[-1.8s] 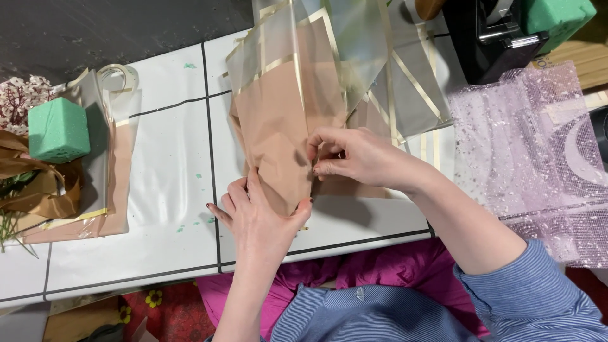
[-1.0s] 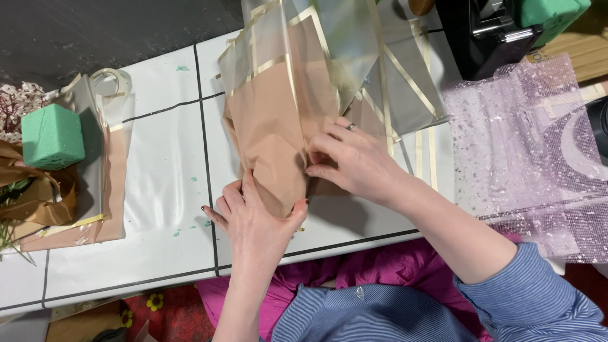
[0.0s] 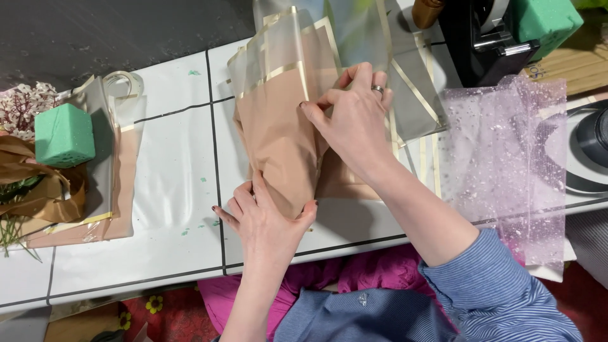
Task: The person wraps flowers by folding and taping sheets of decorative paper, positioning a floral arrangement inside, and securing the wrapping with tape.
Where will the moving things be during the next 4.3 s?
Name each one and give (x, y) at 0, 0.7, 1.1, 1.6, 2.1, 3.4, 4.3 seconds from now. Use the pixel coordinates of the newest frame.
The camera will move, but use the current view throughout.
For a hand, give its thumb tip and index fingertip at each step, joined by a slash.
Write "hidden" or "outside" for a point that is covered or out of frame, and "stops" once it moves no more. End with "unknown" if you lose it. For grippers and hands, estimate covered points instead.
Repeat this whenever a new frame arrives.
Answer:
left hand: (311, 206)/(256, 174) (306, 204)/(244, 174) (304, 206)/(249, 179) (302, 202)/(238, 182) stops
right hand: (303, 104)/(314, 114) (355, 73)/(363, 74) (531, 22)/(536, 22) (505, 23)/(511, 29) (508, 59)/(510, 63) (317, 182)/(306, 175) (309, 184)/(307, 168)

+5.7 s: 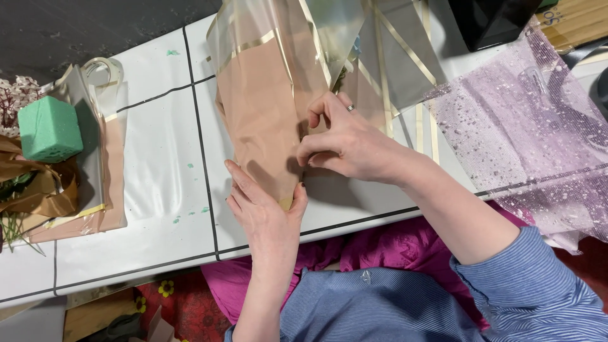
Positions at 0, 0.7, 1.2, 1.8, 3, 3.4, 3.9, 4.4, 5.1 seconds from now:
right hand: (308, 160)/(303, 160) (492, 7)/outside outside outside (529, 15)/(532, 17) (312, 172)/(316, 172) (299, 177)/(306, 174) (301, 175)/(309, 164) (302, 169)/(312, 169)

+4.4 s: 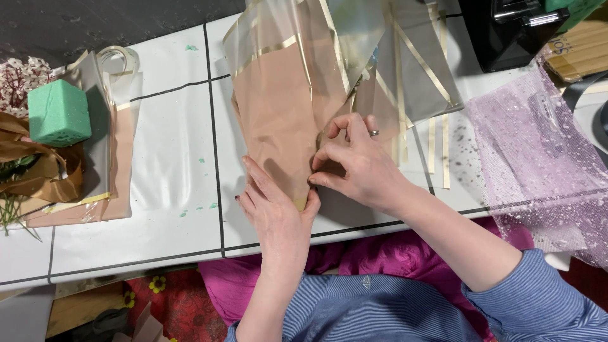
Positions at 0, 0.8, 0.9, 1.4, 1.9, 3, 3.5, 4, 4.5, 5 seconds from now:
bouquet wrapped in peach gold-edged paper: (295, 84) (293, 80) (293, 82) (300, 78) (315, 40) (357, 28) (349, 54) (340, 52) (341, 58) (336, 61)
left hand: (310, 197)/(245, 160) (312, 195)/(244, 157) (312, 195)/(240, 157) (306, 191)/(237, 166) (318, 187)/(250, 165) (295, 180)/(271, 133) (289, 190)/(272, 150) (293, 189)/(275, 155) (303, 193)/(277, 139) (300, 188)/(300, 150)
right hand: (310, 176)/(319, 164) (312, 169)/(320, 170) (308, 167)/(319, 168) (337, 116)/(335, 127) (328, 141)/(328, 125) (331, 129)/(327, 103) (407, 38)/outside outside outside outside

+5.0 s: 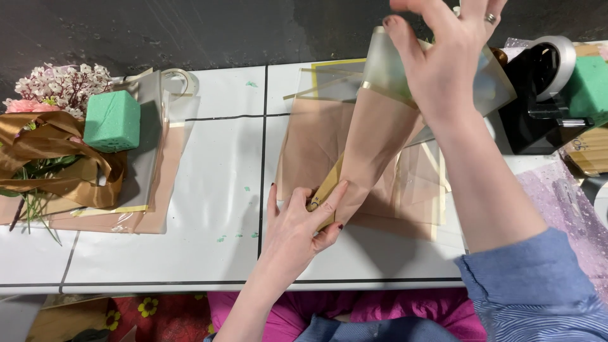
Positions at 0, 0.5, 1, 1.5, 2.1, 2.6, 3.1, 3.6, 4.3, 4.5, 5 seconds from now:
bouquet wrapped in peach gold-edged paper: (389, 114) (403, 111) (406, 124) (402, 121) (400, 115) (400, 105) (389, 104) (390, 104) (397, 114) (396, 111) (392, 112)
left hand: (335, 218)/(345, 184) (333, 220)/(343, 183) (335, 220)/(339, 186) (332, 219)/(338, 182) (330, 220)/(337, 181) (330, 218)/(337, 179) (330, 220)/(337, 182) (332, 221)/(337, 182) (331, 215)/(337, 179) stops
right hand: (384, 21)/(389, 19) (367, 152)/(346, 127) (583, 103)/(584, 109) (582, 97)/(590, 107) (559, 139)/(558, 145) (348, 165)/(351, 167) (337, 161)/(339, 161) (335, 163)/(329, 163) (572, 99)/(581, 108) (567, 93)/(593, 100) (562, 127)/(562, 138)

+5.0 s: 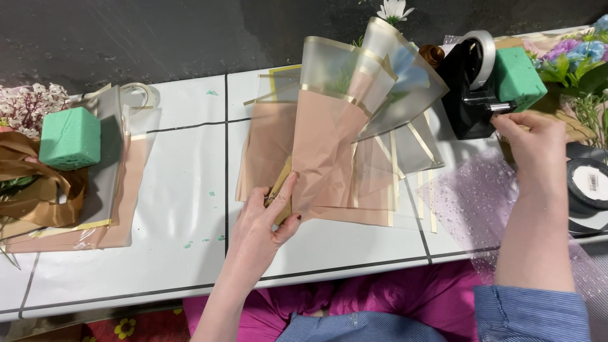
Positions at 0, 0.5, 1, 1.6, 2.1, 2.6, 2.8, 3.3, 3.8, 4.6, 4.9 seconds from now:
bouquet wrapped in peach gold-edged paper: (340, 112) (338, 105) (336, 104) (338, 105) (337, 106) (340, 107) (337, 106) (337, 106) (336, 103) (322, 103) (323, 102)
left hand: (292, 213)/(293, 178) (292, 212)/(292, 176) (296, 214)/(287, 173) (298, 218)/(273, 176) (297, 215)/(284, 182) (290, 212)/(283, 178) (285, 208)/(282, 176) (283, 206)/(280, 174) (286, 207)/(281, 174) (279, 210)/(276, 172) (281, 208)/(275, 172)
right hand: (494, 115)/(496, 124) (367, 160)/(363, 155) (295, 181)/(297, 179) (293, 184)/(291, 165) (292, 183)/(285, 168) (497, 83)/(500, 83) (494, 84)/(504, 92) (494, 103)/(496, 110) (489, 116)/(498, 116) (280, 190)/(283, 197) (281, 190)/(283, 189)

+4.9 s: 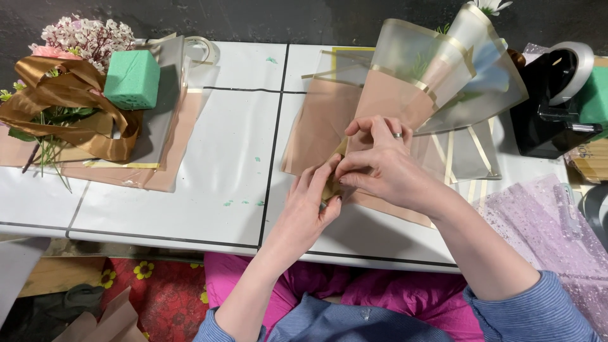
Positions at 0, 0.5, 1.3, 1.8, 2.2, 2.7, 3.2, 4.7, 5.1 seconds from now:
left hand: (338, 196)/(337, 158) (340, 197)/(337, 158) (341, 198)/(338, 156) (339, 197)/(338, 155) (339, 198)/(339, 155) (339, 199)/(338, 156) (340, 200)/(340, 157) (398, 212)/(364, 171) (415, 226)/(374, 171)
right hand: (339, 178)/(341, 177) (346, 174)/(345, 169) (344, 180)/(349, 179) (345, 184)/(354, 179) (344, 182)/(351, 175) (346, 182)/(337, 176) (374, 212)/(359, 181) (406, 214)/(424, 183) (417, 215)/(438, 187)

